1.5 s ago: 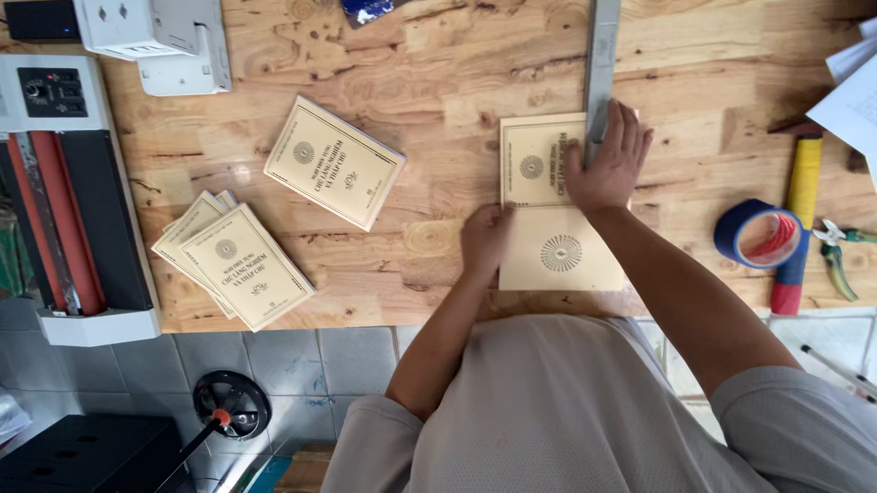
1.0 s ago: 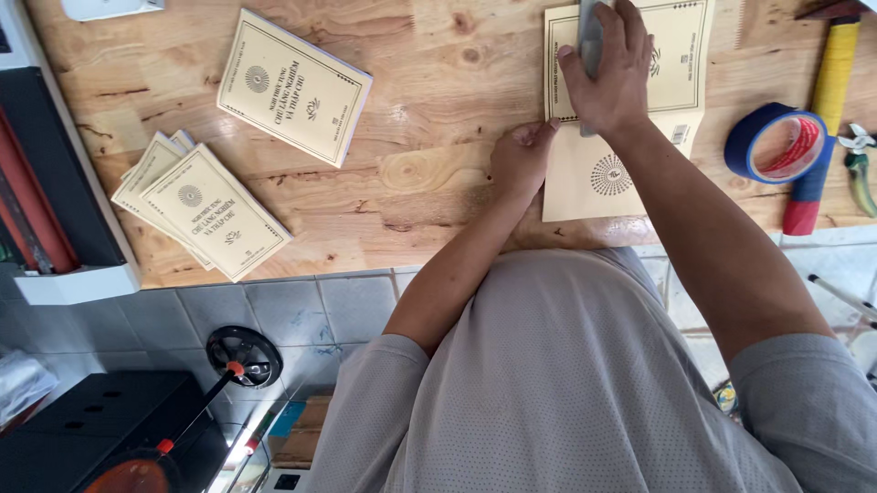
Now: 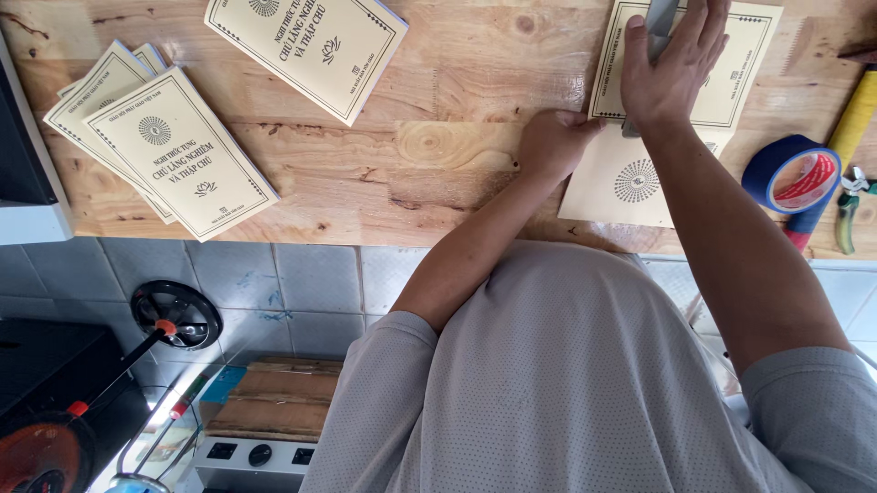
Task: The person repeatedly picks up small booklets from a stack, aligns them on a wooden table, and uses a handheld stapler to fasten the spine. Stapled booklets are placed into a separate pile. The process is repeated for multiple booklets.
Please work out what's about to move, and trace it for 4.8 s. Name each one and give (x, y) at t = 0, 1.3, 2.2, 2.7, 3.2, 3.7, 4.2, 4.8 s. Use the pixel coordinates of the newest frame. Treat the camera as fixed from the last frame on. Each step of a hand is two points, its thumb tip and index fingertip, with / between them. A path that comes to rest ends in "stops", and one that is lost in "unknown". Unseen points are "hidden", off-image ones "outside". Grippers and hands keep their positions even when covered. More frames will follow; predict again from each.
cream booklet: (665, 120) (651, 120) outside hidden hidden hidden hidden hidden
cream booklet: (307, 41) (307, 41) (307, 41) (307, 41) (307, 41) (347, 49) (425, 112) (514, 158)
grey long-reach stapler: (655, 41) hidden (641, 56) stops
left hand: (606, 120)/(596, 129) (594, 126)/(584, 133) (515, 182)/(519, 180) (433, 147)/(436, 141) (225, 20)/outside (294, 63)/(241, 26) (393, 189)/(349, 123) (459, 197)/(435, 130)

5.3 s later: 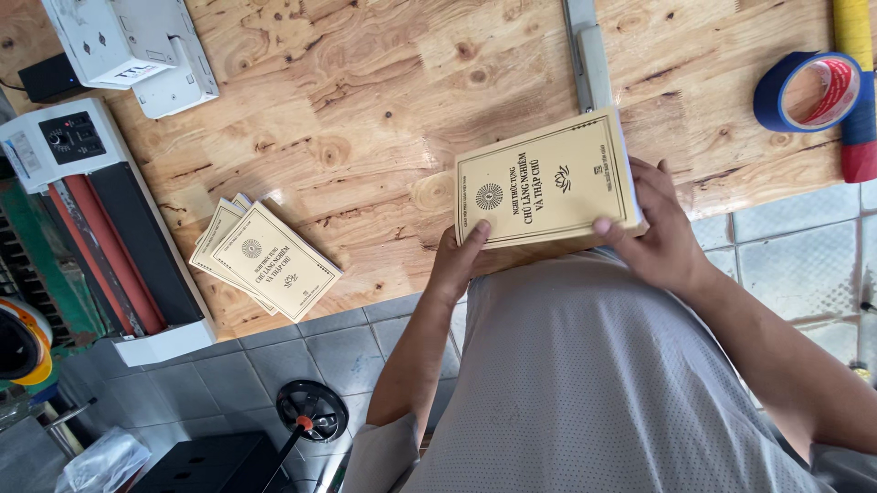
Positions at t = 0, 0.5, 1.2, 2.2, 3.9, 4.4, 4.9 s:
cream booklet: (545, 185) (542, 173) (579, 162) (590, 188) (560, 110) (554, 112) (545, 105)
grey long-reach stapler: (588, 52) (588, 52) (588, 52) (588, 52) (588, 52) (580, 35) (573, 17)
left hand: (487, 227)/(493, 219) (492, 233)/(495, 204) (500, 243)/(500, 221) (533, 195)/(537, 205) (533, 123)/(534, 131) stops
right hand: (596, 221)/(597, 183) (575, 270)/(597, 237) (640, 205)/(641, 189) (644, 176)/(644, 202) (653, 61)/(662, 52) unknown

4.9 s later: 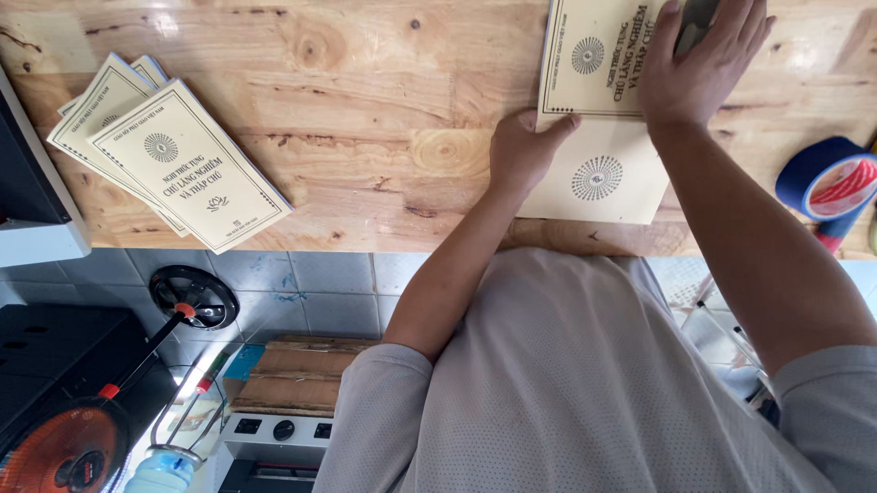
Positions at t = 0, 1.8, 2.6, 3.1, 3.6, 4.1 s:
cream booklet: (610, 115) (684, 119) (672, 117) (638, 187) hidden hidden
grey long-reach stapler: (693, 27) hidden (673, 70) stops
left hand: (578, 118)/(568, 127) (632, 117)/(624, 121) (628, 116)/(618, 121) (606, 198)/(590, 189) (609, 205)/(615, 200) (492, 202)/(496, 198)

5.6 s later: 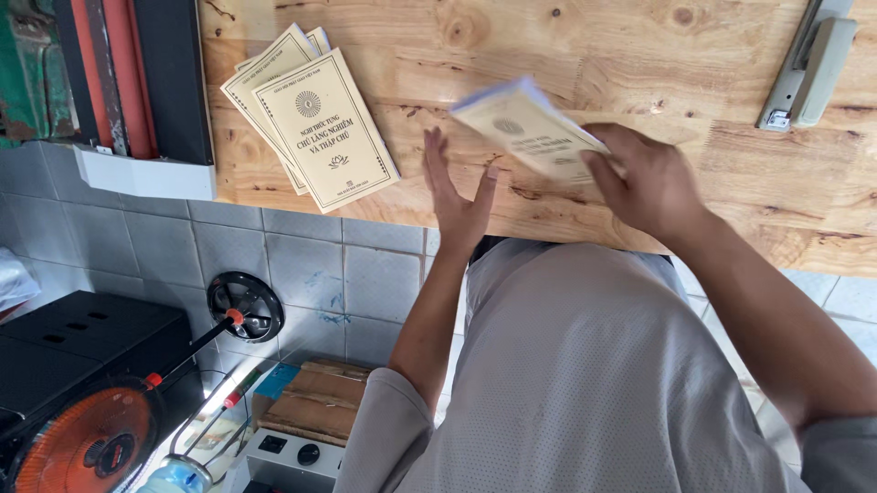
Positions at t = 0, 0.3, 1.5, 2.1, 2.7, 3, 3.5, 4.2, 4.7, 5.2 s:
cream booklet: (532, 133) (582, 135) (642, 178) (677, 161) (688, 191) (699, 186) (696, 168) (698, 159) (702, 155) (713, 134)
left hand: (496, 173)/(439, 134) (521, 163)/(498, 123) (567, 223)/(576, 209) (603, 213)/(605, 199) (659, 213)/(648, 215) (674, 208)/(662, 205) (678, 164)/(664, 176) (680, 148)/(643, 153) (677, 146)/(663, 152) (686, 129)/(669, 139)
right hand: (588, 156)/(584, 133) (633, 154)/(618, 142) (736, 159)/(781, 122) (775, 214)/(764, 206) (774, 253)/(780, 226) (793, 236)/(781, 223) (797, 184)/(792, 171) (767, 169)/(773, 154) (774, 166)/(799, 139) (772, 146)/(837, 112)

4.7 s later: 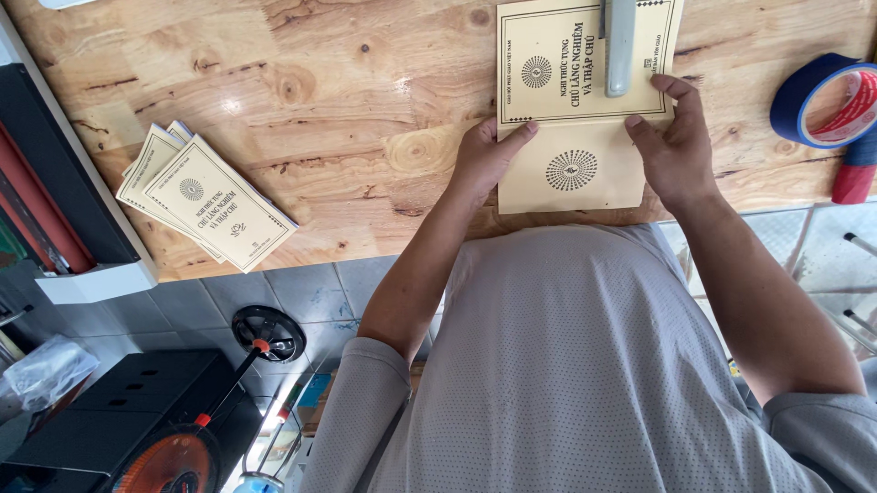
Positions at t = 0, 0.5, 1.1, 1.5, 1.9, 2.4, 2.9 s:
cream booklet: (581, 115) (582, 94) (586, 76) stops
grey long-reach stapler: (618, 45) (618, 45) outside (626, 47) stops
left hand: (535, 125)/(531, 129) (539, 106)/(534, 115) (550, 85)/(544, 89) (551, 85)/(547, 93) (545, 90)/(541, 98) (541, 89)/(532, 94) (539, 92)/(534, 94)
right hand: (632, 120)/(652, 85) (630, 98)/(680, 49) outside unknown

